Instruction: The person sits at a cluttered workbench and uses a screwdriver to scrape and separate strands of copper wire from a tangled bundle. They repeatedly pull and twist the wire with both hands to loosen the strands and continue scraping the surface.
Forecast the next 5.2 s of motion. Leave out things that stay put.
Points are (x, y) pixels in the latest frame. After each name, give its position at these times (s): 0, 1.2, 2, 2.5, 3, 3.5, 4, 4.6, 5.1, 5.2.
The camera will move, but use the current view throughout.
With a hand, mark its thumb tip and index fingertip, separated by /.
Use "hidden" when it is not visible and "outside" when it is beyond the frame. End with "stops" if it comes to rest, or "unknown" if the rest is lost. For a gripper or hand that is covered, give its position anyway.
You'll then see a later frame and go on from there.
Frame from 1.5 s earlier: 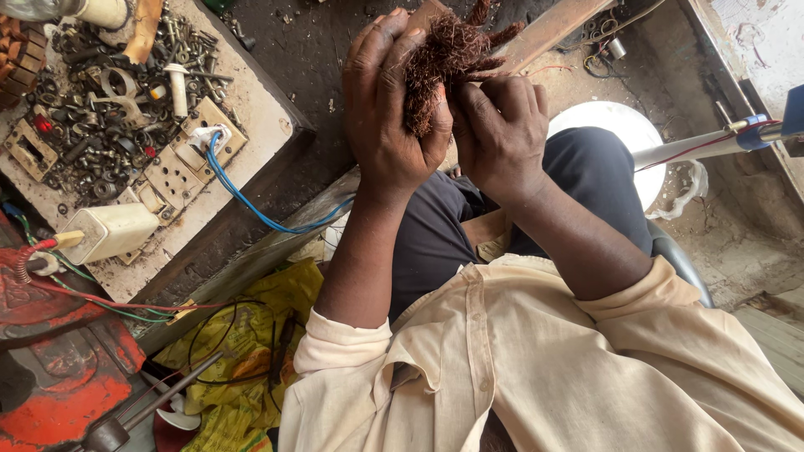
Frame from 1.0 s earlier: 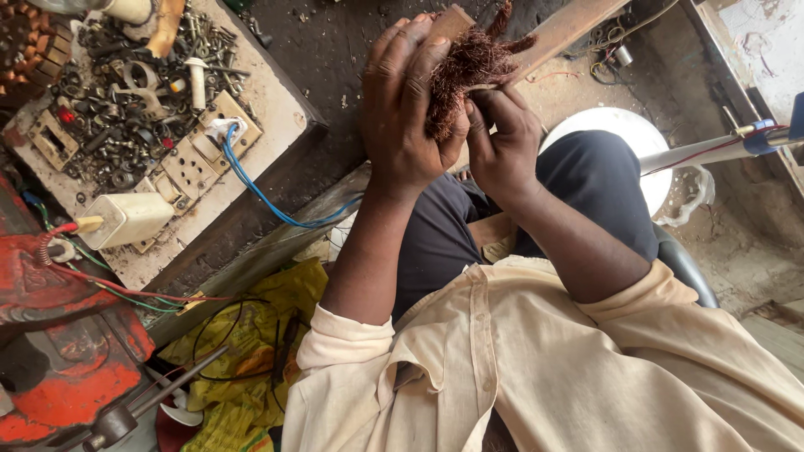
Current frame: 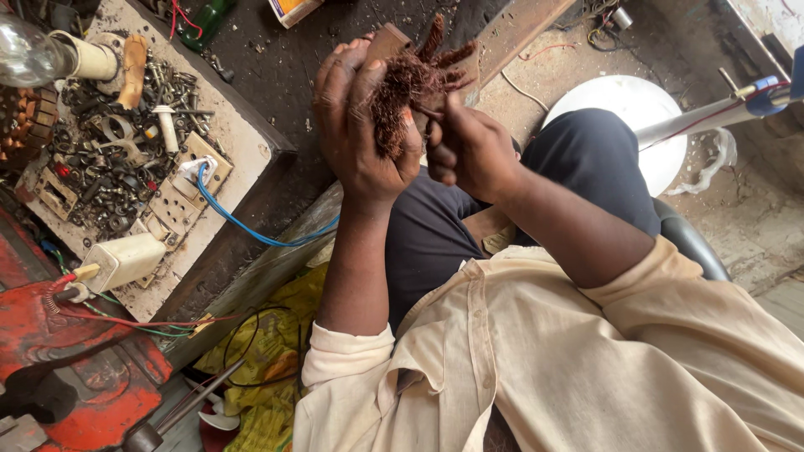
motor stator with tangled copper wire: (404, 83) (408, 71) (394, 64) (394, 68) (396, 69) (401, 72) (409, 80) (418, 87) (388, 52) (389, 51)
left hand: (405, 111)/(375, 58) (404, 105)/(369, 53) (391, 94)/(360, 45) (394, 98)/(363, 46) (397, 101)/(363, 50) (397, 101)/(366, 50) (406, 104)/(373, 54) (413, 116)/(386, 65) (393, 82)/(356, 32) (391, 79)/(354, 28)
right hand: (454, 91)/(440, 134) (434, 118)/(447, 122) (441, 112)/(428, 94) (425, 110)/(415, 93) (425, 112)/(416, 95) (420, 112)/(422, 91) (429, 109)/(429, 91) (447, 106)/(427, 124) (468, 128)/(491, 101) (459, 123)/(476, 94)

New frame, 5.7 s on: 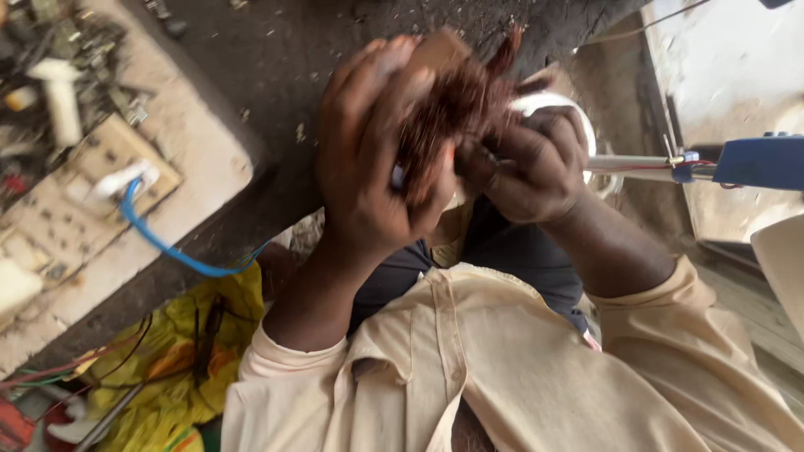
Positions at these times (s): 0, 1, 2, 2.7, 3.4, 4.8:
motor stator with tangled copper wire: (452, 103) (486, 128) (512, 118) (450, 123) (462, 119) (454, 96)
left hand: (439, 147)/(412, 77) (461, 174)/(445, 116) (476, 187)/(417, 115) (435, 170)/(400, 66) (460, 174)/(423, 66) (452, 167)/(401, 50)
right hand: (462, 159)/(458, 146) (464, 168)/(472, 145) (475, 150)/(476, 142) (509, 194)/(523, 172) (497, 178)/(496, 163) (445, 170)/(454, 125)

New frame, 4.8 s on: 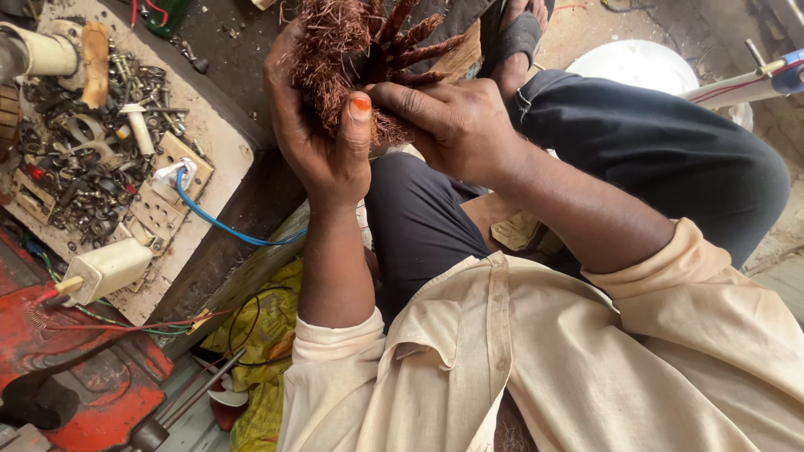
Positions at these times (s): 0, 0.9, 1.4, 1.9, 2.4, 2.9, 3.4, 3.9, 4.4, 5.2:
motor stator with tangled copper wire: (362, 60) (361, 59) (342, 58) (353, 57) (340, 57) (337, 61) (323, 58) (327, 58) (335, 67) (350, 83)
red-handled screwdriver: hidden hidden hidden (510, 173) (483, 154) (473, 152) (449, 149) (412, 119) (403, 109) (412, 104)
left hand: (354, 109)/(301, 36) (303, 56)/(317, 48) (260, 94)/(245, 19) (320, 150)/(256, 34) (377, 146)/(249, 47) (379, 120)/(261, 68) (373, 114)/(251, 62) (375, 107)/(255, 56) (385, 111)/(259, 56) (394, 113)/(267, 71)

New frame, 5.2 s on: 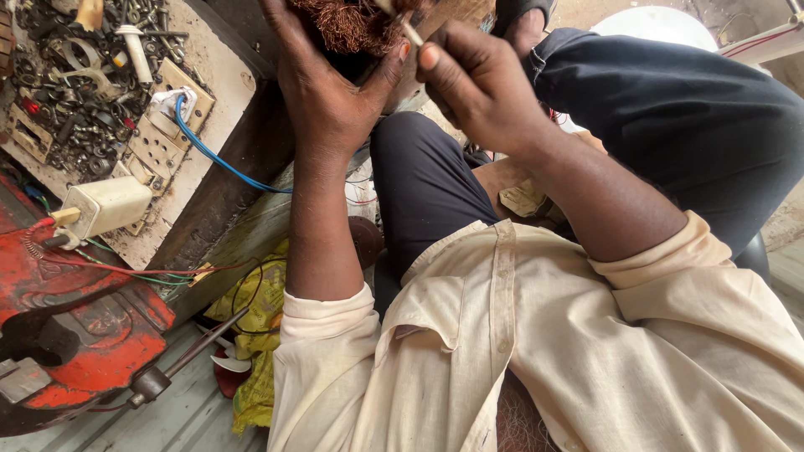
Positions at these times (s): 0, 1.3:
motor stator with tangled copper wire: (352, 18) (334, 31)
red-handled screwdriver: (412, 34) (432, 61)
left hand: (397, 54)/outside (355, 50)/outside
right hand: (428, 44)/(430, 72) (443, 81)/(470, 95)

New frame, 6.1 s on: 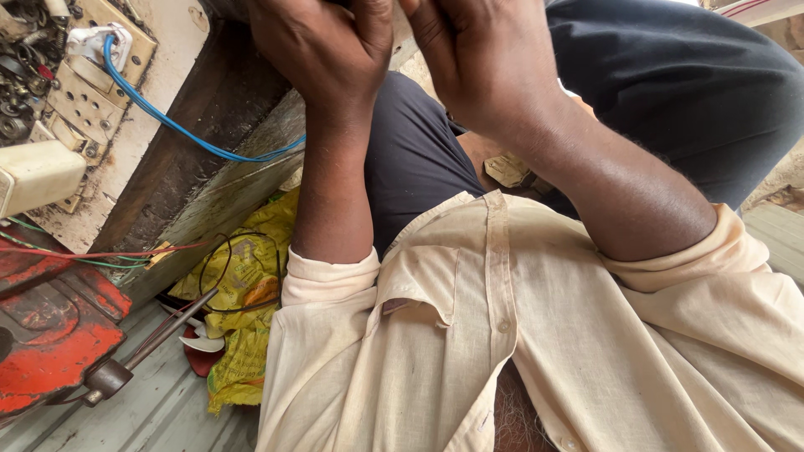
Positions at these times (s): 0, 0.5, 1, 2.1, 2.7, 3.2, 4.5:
right hand: (416, 6)/(424, 21) outside/(433, 13) outside outside (345, 3)/outside outside (359, 4)/outside

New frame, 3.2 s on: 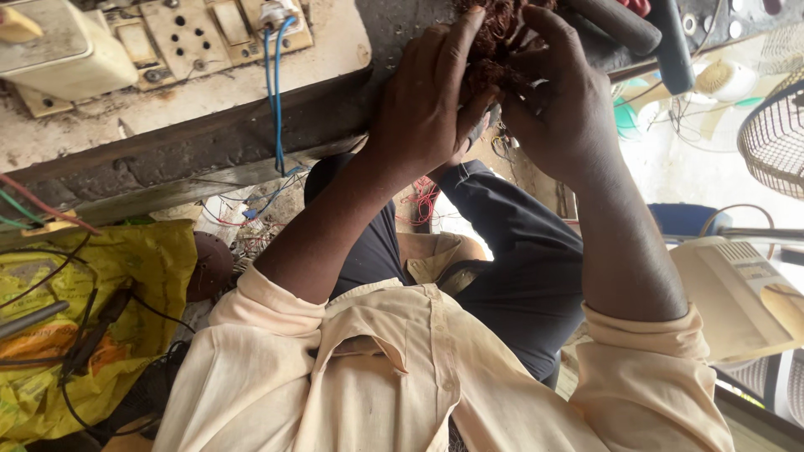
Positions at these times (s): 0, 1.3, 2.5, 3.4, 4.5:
left hand: (492, 89)/(468, 8) (486, 86)/(465, 8) (488, 100)/(465, 25) (490, 102)/(462, 24) (489, 99)/(459, 16)
right hand: (509, 94)/(532, 20) (488, 114)/(504, 83) (484, 115)/(519, 102) (499, 105)/(494, 85) (502, 122)/(502, 106)

